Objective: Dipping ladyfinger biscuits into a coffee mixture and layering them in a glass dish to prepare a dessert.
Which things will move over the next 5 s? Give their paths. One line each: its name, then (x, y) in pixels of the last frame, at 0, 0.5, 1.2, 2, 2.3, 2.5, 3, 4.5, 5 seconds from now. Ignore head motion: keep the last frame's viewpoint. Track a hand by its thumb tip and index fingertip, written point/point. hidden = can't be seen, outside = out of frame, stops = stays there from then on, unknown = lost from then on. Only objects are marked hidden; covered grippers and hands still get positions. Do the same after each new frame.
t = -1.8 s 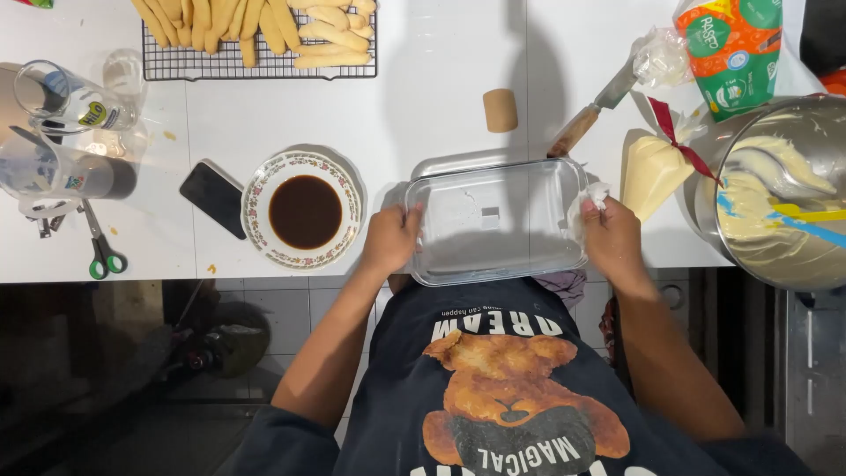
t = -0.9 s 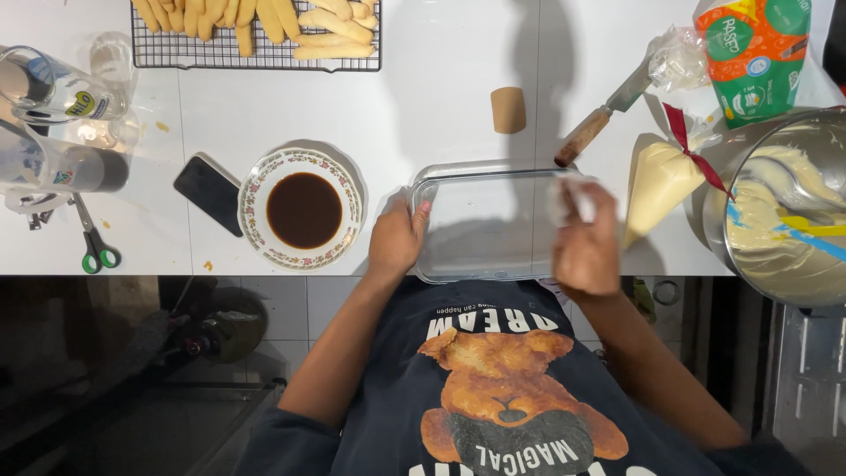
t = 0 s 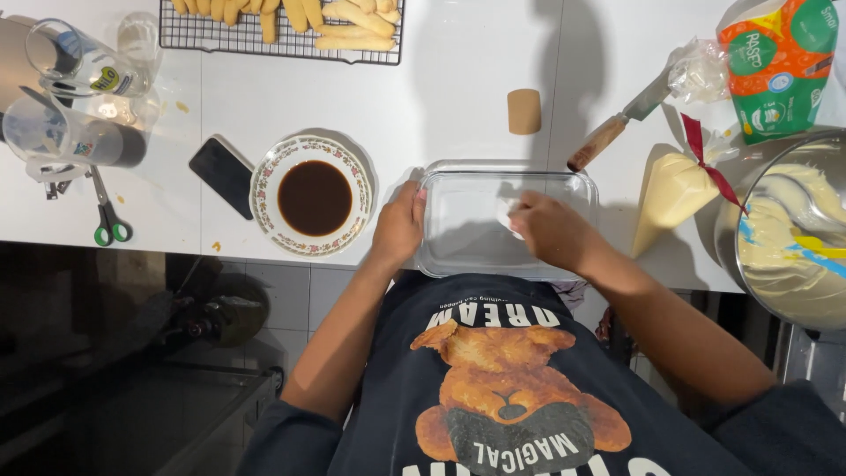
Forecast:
rectangular glass baking dish: (509, 223) (513, 228) (516, 202) (520, 193) (520, 190) (514, 192) (512, 195) (508, 174) (521, 146)
crumpled white tissue: (510, 212) (435, 259) (554, 172) (440, 213) (499, 237) (561, 154) hidden (623, 182) (564, 218)
left hand: (420, 187)/(425, 192) (428, 193)/(426, 191) (434, 211)/(429, 193) (433, 214)/(436, 198) (441, 224)/(452, 187) (435, 229)/(451, 193) (434, 231)/(445, 196) (493, 266)/(489, 265) (477, 225)/(470, 224)
right hand: (514, 228)/(523, 236) (446, 272)/(449, 275) (563, 176)/(565, 172) (434, 232)/(438, 229) (508, 253)/(511, 251) (570, 173)/(577, 174) (506, 194)/(513, 189) (606, 203)/(603, 192) (431, 239)/(438, 225)

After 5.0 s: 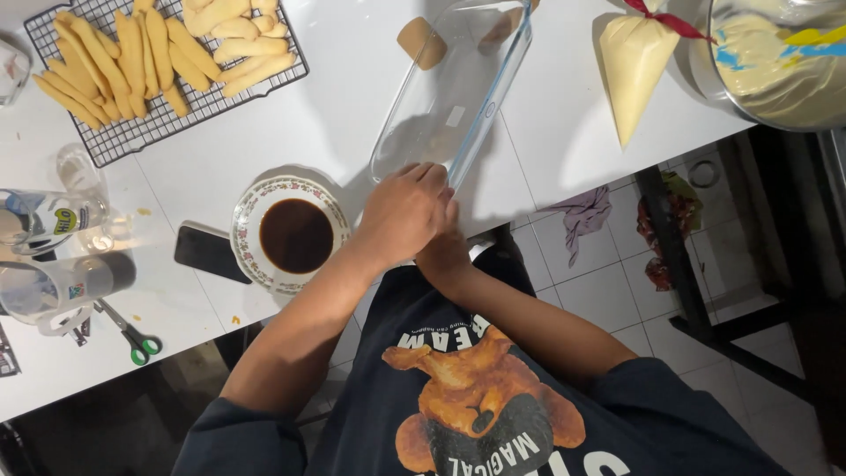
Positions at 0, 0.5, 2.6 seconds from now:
rectangular glass baking dish: (452, 95) (452, 99) (456, 167)
crumpled white tissue: (531, 144) (492, 203) outside
left hand: (444, 193)/(437, 195) (441, 197)/(433, 197) (449, 362)/(437, 365)
right hand: (417, 225)/(417, 209) (493, 225)/(482, 210) outside

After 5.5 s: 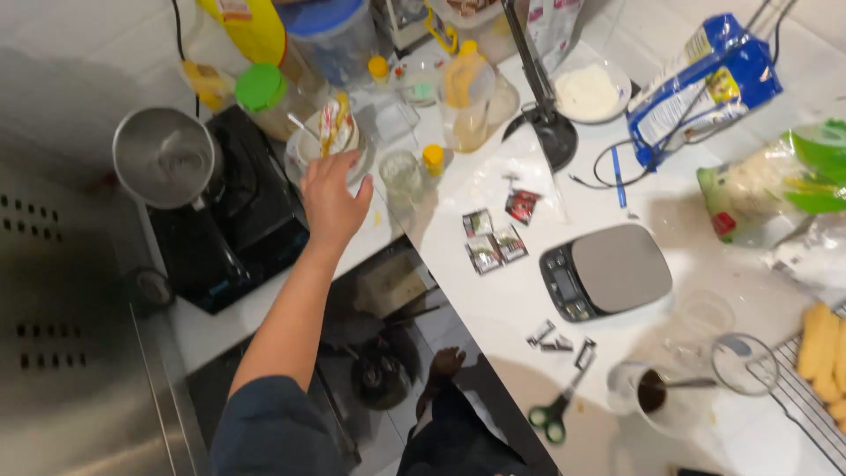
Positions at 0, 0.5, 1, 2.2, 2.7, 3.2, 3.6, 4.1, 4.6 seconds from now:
small clear plastic container: (387, 119) (380, 102) (359, 91) hidden outside outside outside outside outside
clear plastic lid: hidden hidden (318, 65) (387, 128) (355, 105) (451, 260) outside outside outside
left hand: (368, 180)/(358, 158) (365, 128)/(373, 128) (325, 123)/(332, 146) (385, 154)/(387, 103) (364, 135)/(337, 77) (502, 339)/(488, 272) outside outside outside

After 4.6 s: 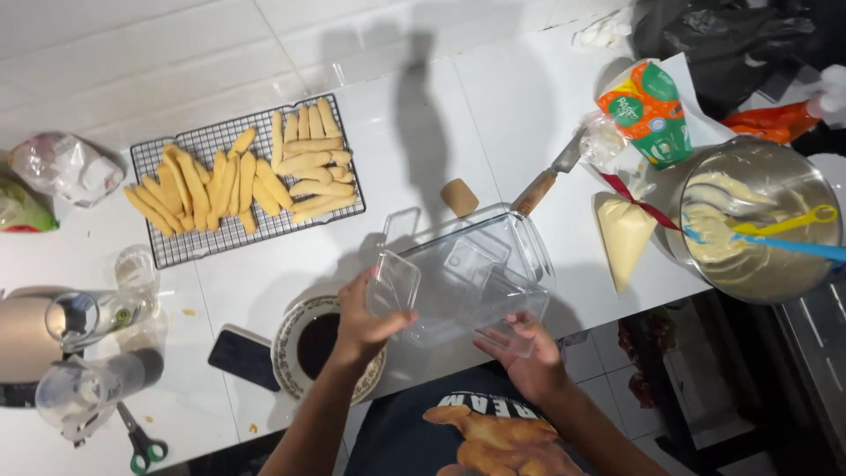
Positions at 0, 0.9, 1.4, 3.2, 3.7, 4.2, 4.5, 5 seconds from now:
rectangular glass baking dish: (469, 271) (458, 150) stops
small clear plastic container: (509, 311) (489, 179) (492, 246) (476, 248) stops
clear plastic lid: (394, 284) (422, 192) (448, 297) (463, 331) stops
pale ladyfinger biscuit: hidden (323, 123) (323, 123) (310, 123) (295, 122) (299, 118) (438, 212) (461, 252)
left hand: (418, 316)/(382, 269) (454, 209)/(410, 180) (478, 337)/(435, 287) unknown
right hand: (515, 334)/(517, 325) (507, 181)/(509, 184) (519, 256)/(527, 240) (314, 111)/(313, 106) (298, 111)/(293, 99) (306, 90)/(296, 70) (432, 182)/(427, 165) (450, 230)/(449, 220)

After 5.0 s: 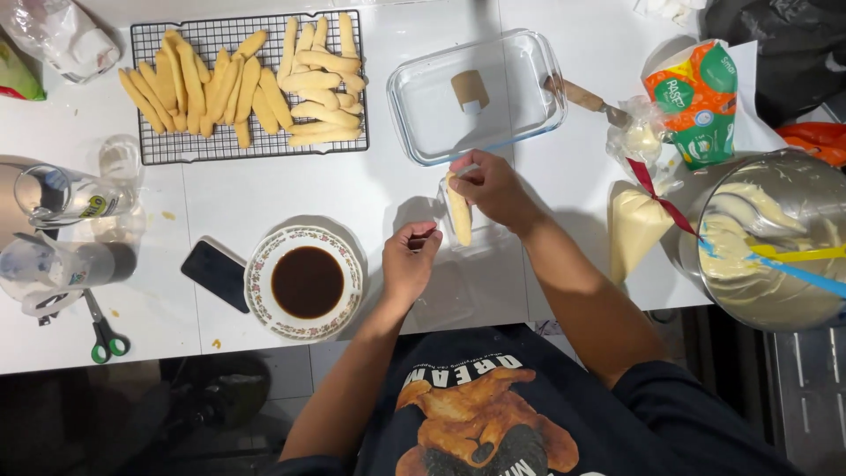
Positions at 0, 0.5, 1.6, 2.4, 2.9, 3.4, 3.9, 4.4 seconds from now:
left hand: (437, 233)/(434, 226) (454, 203)/(446, 194) (449, 194)/(447, 191) (411, 191)/(412, 191) (394, 210)/(402, 211) (456, 249)/(448, 213) (460, 237)/(457, 212) (454, 229)/(458, 214)
right hand: (452, 183)/(454, 173) (456, 182)/(455, 177) (491, 182)/(493, 168) (464, 218)/(469, 207) (460, 213)/(464, 206) (476, 221)/(475, 210) (533, 204)/(539, 190) (514, 208)/(519, 192)

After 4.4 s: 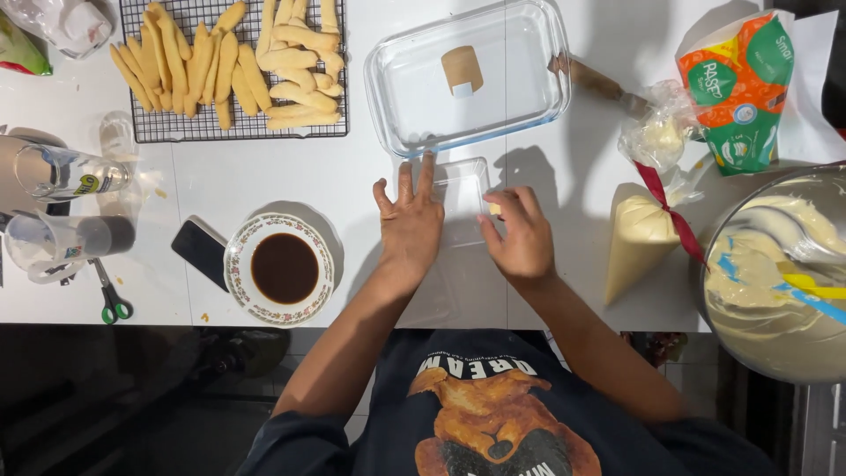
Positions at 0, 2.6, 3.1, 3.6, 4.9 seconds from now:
long ladyfinger biscuit: (329, 15) outside outside (410, 214) (417, 229)
right hand: (483, 215)/(487, 198) outside outside (390, 205)/(406, 179) (415, 239)/(426, 232)

